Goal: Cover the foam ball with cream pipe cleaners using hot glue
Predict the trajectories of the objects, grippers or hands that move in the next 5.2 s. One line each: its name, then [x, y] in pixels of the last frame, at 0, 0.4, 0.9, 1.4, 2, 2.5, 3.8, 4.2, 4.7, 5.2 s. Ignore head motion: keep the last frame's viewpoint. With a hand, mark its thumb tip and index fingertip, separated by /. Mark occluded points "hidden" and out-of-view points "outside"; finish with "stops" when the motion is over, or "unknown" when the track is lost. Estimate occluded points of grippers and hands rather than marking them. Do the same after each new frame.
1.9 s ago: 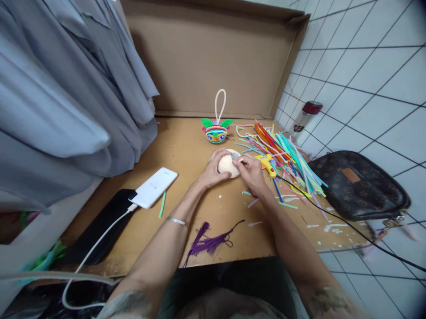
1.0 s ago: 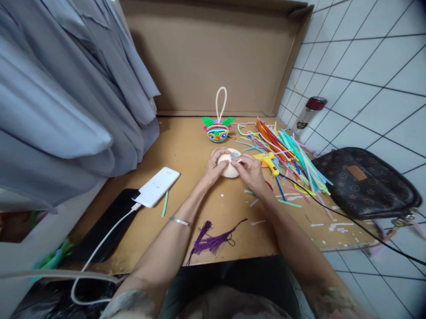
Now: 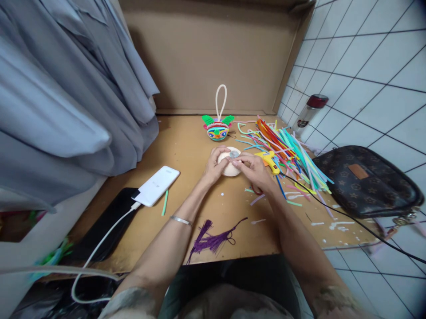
right hand: [231, 162]/[228, 167] [233, 159]/[238, 161] [234, 155]/[240, 159] [234, 156]/[237, 159] [236, 158]/[232, 160] [238, 162]/[230, 157] [233, 163]/[228, 158] [234, 163]/[228, 159] [234, 162]/[229, 158] [238, 161]/[230, 155]

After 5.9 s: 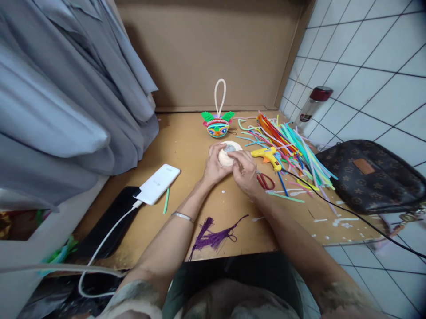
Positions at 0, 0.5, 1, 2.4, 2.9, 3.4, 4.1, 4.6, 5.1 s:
yellow hot glue gun: [268, 154] [268, 154] [268, 154] [268, 154] [265, 153] [269, 134] [254, 137] stops
left hand: [236, 163]/[226, 146] [236, 165]/[230, 146] [236, 165]/[227, 148] [238, 168]/[232, 150] [235, 166]/[225, 145] [229, 159]/[218, 142] [231, 165]/[224, 145] stops
right hand: [235, 162]/[225, 155] [238, 157]/[229, 153] [237, 157]/[230, 153] [236, 154]/[232, 155] [258, 158]/[273, 155] [267, 143]/[275, 137] [255, 146]/[259, 141] [253, 147]/[257, 141] [254, 148]/[256, 143]

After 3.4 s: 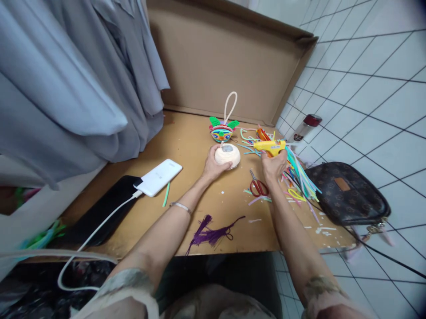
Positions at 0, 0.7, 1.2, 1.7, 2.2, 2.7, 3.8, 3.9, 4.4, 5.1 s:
yellow hot glue gun: [270, 146] [257, 146] [254, 146] stops
right hand: [266, 154]/[274, 150] [255, 155]/[259, 151] [253, 156]/[257, 151] [254, 156]/[256, 152] [253, 156]/[256, 153] stops

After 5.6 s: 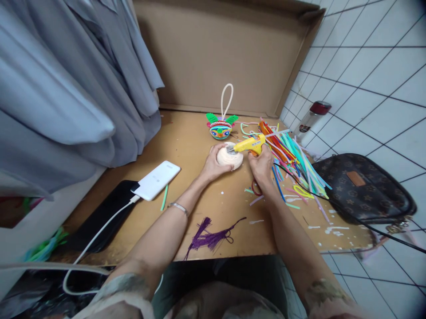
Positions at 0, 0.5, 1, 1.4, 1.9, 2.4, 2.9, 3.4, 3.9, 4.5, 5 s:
yellow hot glue gun: [251, 144] [251, 143] [252, 143] [251, 143] [252, 143] [259, 156] [267, 162] stops
left hand: [231, 167]/[226, 146] [231, 167]/[226, 146] [231, 167]/[225, 146] [231, 167]/[226, 147] [231, 167]/[226, 146] [231, 168]/[229, 148] [234, 170]/[233, 150] [233, 168]/[230, 149] [233, 168]/[229, 149] [227, 154]/[229, 149] [228, 153]/[227, 150]
right hand: [251, 153]/[254, 148] [253, 152]/[253, 147] [249, 152]/[254, 148] [248, 152]/[252, 148] [250, 152]/[255, 148] [254, 161]/[262, 158] [238, 150]/[235, 151] [238, 152]/[235, 154] [233, 155]/[230, 156] [232, 156]/[228, 158] [230, 158]/[226, 160]

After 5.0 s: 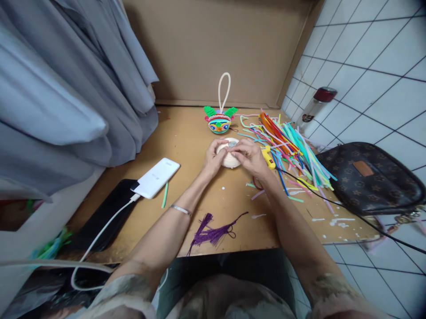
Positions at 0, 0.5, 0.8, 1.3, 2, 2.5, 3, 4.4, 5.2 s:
left hand: [228, 148]/[227, 144] [228, 149]/[227, 144] [228, 148]/[227, 144] [228, 148]/[226, 144] [227, 151]/[226, 146] [225, 150]/[222, 145] [224, 148]/[225, 147] [227, 153]/[229, 148] [237, 163]/[232, 149]
right hand: [229, 152]/[226, 154] [235, 150]/[234, 150] [235, 149]/[236, 149] [234, 151]/[238, 148] [233, 153]/[235, 138] [232, 154]/[233, 141] [232, 154]/[234, 142] [234, 150]/[236, 141] [234, 149]/[237, 142]

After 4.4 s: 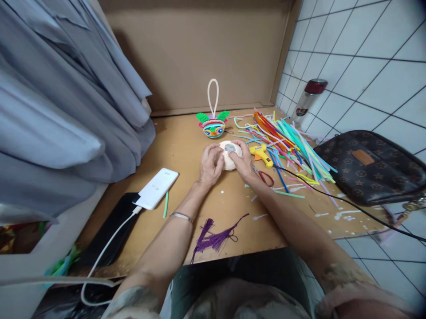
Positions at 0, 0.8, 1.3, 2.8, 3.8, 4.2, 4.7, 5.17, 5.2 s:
foam ball wrapped in cream pipe cleaners: [230, 156] [229, 155] [228, 154] [221, 151] stops
yellow hot glue gun: [261, 152] [261, 152] [261, 152] [241, 137] [238, 136] [251, 136] [253, 147] stops
left hand: [222, 156]/[224, 152] [234, 165]/[227, 151] [237, 165]/[223, 149] [228, 160]/[215, 143] stops
right hand: [229, 153]/[230, 144] [229, 152]/[232, 144] [232, 146]/[232, 143] [243, 146]/[250, 140] [243, 145]/[248, 140] [251, 144]/[259, 140] [255, 153]/[264, 152] stops

